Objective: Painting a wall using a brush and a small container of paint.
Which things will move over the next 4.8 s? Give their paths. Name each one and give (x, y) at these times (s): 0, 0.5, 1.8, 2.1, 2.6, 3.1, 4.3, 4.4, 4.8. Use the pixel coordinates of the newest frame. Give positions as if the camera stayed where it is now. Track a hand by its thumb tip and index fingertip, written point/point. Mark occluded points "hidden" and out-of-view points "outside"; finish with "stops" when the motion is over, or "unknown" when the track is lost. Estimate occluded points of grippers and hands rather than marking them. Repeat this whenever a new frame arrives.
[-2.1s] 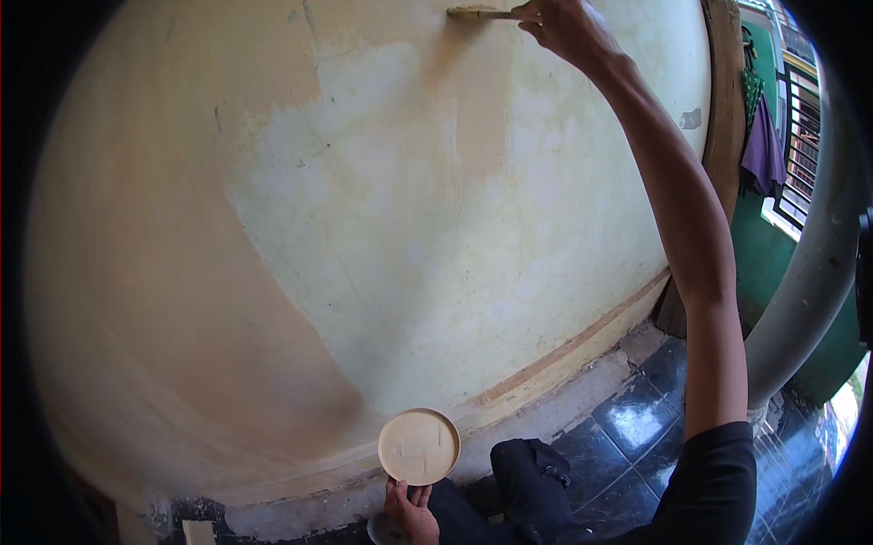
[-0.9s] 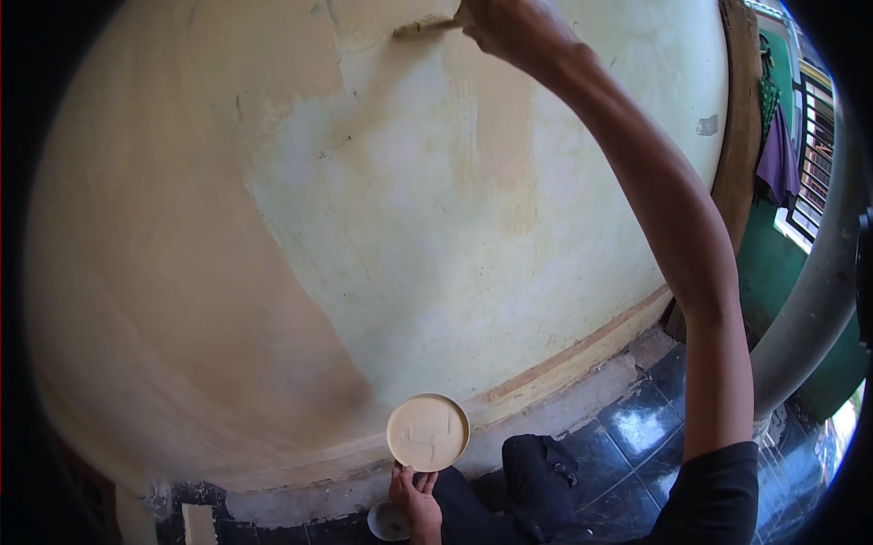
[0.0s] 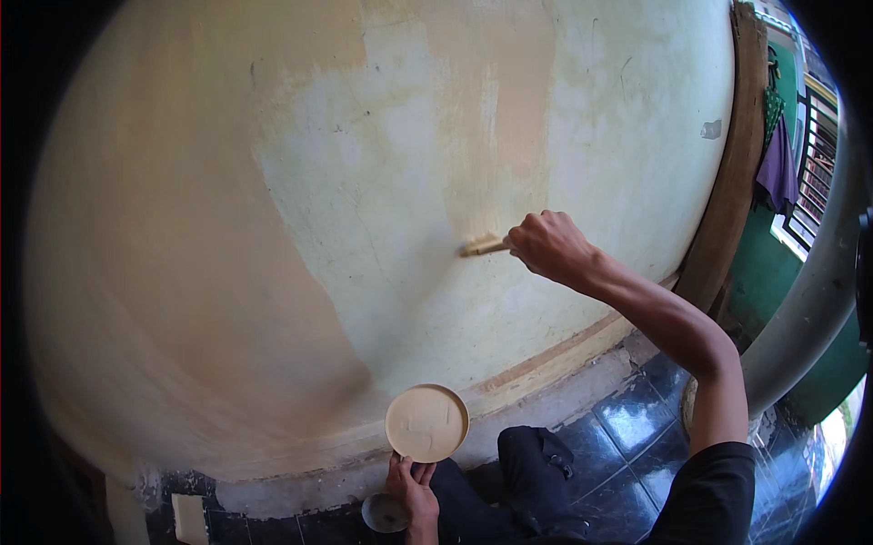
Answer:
paintbrush with red-tipped handle: (499, 245) (468, 37) (462, 97) (497, 93) (523, 189) (524, 199) outside (535, 27) (564, 6)
right hand: (520, 223)/(520, 218) (493, 67)/(488, 58) (482, 117)/(490, 121) (522, 88)/(518, 83) (543, 176)/(546, 179) (549, 175)/(550, 177) (577, 11)/outside (562, 51)/(557, 44) (579, 13)/(578, 6)

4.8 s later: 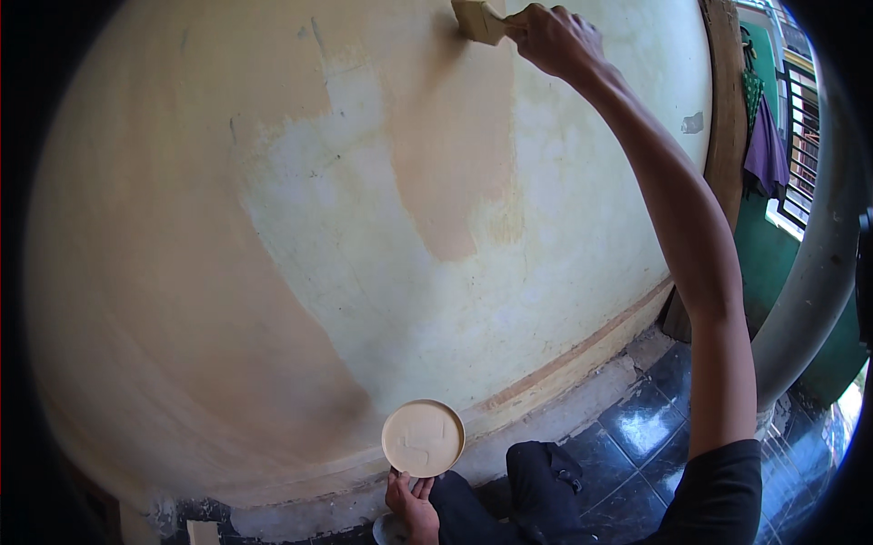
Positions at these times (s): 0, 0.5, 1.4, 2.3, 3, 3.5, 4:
paintbrush with red-tipped handle: (499, 26) (504, 65) (477, 274) (390, 128) (443, 446) (457, 433) (478, 434)
round shallow cream paint container: (423, 437) (426, 442) (423, 447) (423, 452) (447, 457) (456, 457) (459, 460)
left hand: (403, 473)/(398, 461) (406, 478)/(399, 465) (403, 486)/(396, 473) (404, 486)/(397, 473) (425, 488)/(420, 473) (432, 486)/(428, 472) (435, 488)/(432, 474)
right hand: (514, 31)/(514, 23) (532, 89)/(524, 75) (504, 263)/(508, 269) (432, 163)/(420, 146) (462, 434)/(457, 428) (477, 423)/(475, 416) (493, 416)/(493, 410)

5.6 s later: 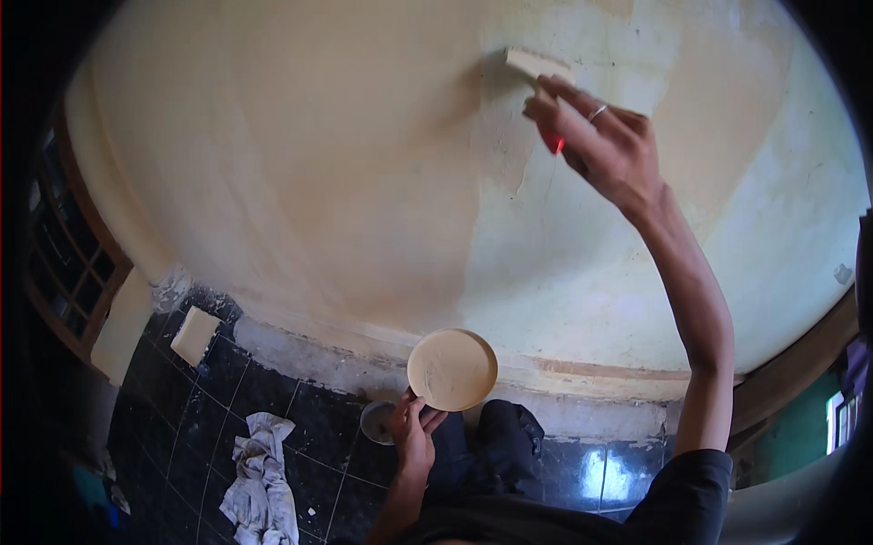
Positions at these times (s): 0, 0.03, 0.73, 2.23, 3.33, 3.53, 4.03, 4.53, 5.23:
paintbrush with red-tipped handle: (544, 86) (537, 120) (509, 224) (577, 193) (706, 77) (651, 191) (536, 360) (529, 358) (541, 373)
round shallow cream paint container: (452, 369) (450, 370) (448, 367) (447, 367) (467, 373) (476, 376) (488, 383) (489, 393) (489, 394)
left hand: (420, 400)/(419, 384) (418, 401)/(418, 385) (413, 397)/(412, 382) (409, 398)/(408, 384) (427, 400)/(428, 385) (434, 403)/(435, 387) (449, 408)/(448, 390) (450, 419)/(448, 399) (450, 422)/(449, 401)
right hand: (553, 130)/(535, 123) (557, 146)/(534, 143) (522, 240)/(514, 232) (589, 207)/(589, 190) (720, 116)/(723, 101) (665, 238)/(649, 231) (575, 333)/(581, 322) (544, 359)/(549, 339) (576, 363)/(588, 352)

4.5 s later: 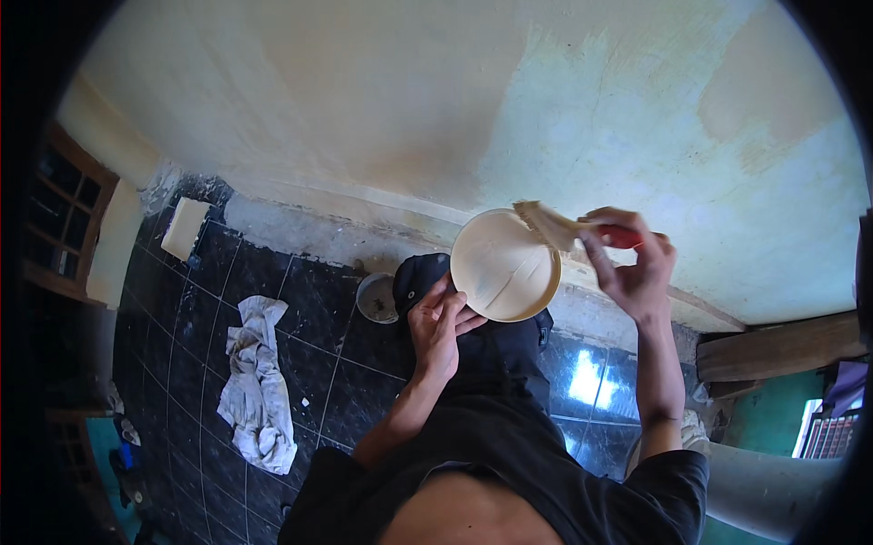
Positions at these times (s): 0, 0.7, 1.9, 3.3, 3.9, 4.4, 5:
paintbrush with red-tipped handle: (567, 230) (569, 251) hidden hidden hidden hidden hidden
round shallow cream paint container: (505, 266) (505, 267) (499, 252) (488, 244) (486, 241) (471, 235) (461, 239)
left hand: (460, 292)/(457, 269) (460, 296)/(459, 271) (451, 285)/(449, 261) (443, 280)/(439, 256) (444, 278)/(439, 255) (428, 276)/(423, 253) (419, 279)/(415, 258)
right hand: (583, 235)/(594, 213) (609, 249)/(623, 240) unknown

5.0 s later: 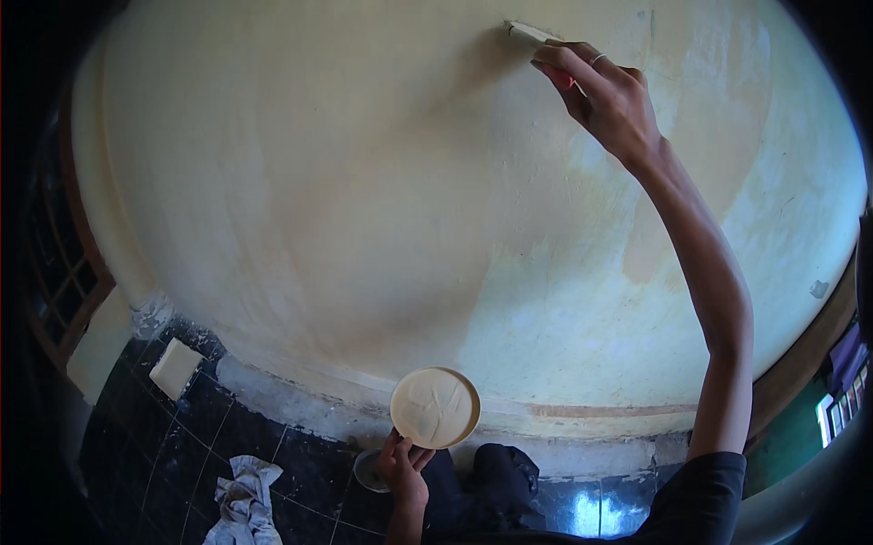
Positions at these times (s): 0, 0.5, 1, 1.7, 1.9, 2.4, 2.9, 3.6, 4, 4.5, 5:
paintbrush with red-tipped handle: (543, 46) (559, 40) (643, 103) (670, 139) (663, 188) (659, 191) (645, 142) (677, 82) (605, 155) (587, 108) (629, 97)
round shallow cream paint container: (435, 407) (438, 406) (441, 407) (458, 403) (460, 401) (466, 397) (466, 391) (462, 388) (461, 393) (450, 399) (441, 403)
left hand: (406, 439)/(401, 424) (408, 439)/(403, 422) (409, 433)/(404, 420) (425, 433)/(419, 419) (426, 430)/(421, 416) (432, 425)/(429, 411) (433, 421)/(431, 407) (429, 417)/(426, 405) (427, 424)/(424, 411) (418, 431)/(412, 417) (407, 434)/(403, 420)
right hand: (560, 71)/(547, 61) (583, 58)/(578, 41) (664, 110)/(662, 94) (681, 185)/(669, 175) (678, 193)/(680, 179) (679, 196)/(675, 182) (659, 165)/(655, 154) (694, 67)/(694, 56) (620, 188)/(605, 189) (602, 143)/(585, 141) (662, 94)/(667, 86)

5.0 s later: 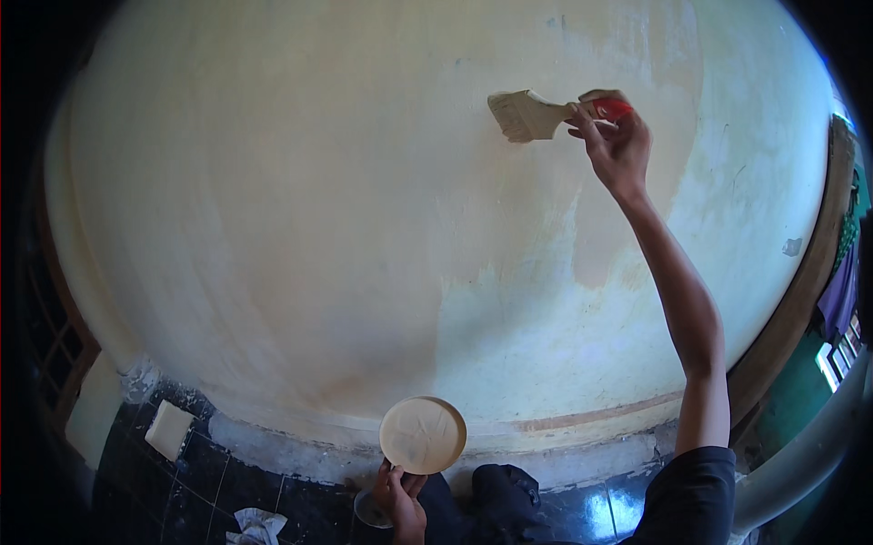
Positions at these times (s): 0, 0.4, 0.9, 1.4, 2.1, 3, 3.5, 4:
paintbrush with red-tipped handle: (550, 114) (596, 98) (541, 113) (555, 142) (508, 245) (479, 38) (496, 12) (515, 119)
right hand: (581, 105)/(586, 94) (618, 102)/(625, 93) (557, 113)/(551, 99) (569, 148)/(566, 138) (532, 266)/(520, 265) (487, 56)/(484, 42) (465, 11)/(487, 25) (490, 73)/(516, 113)

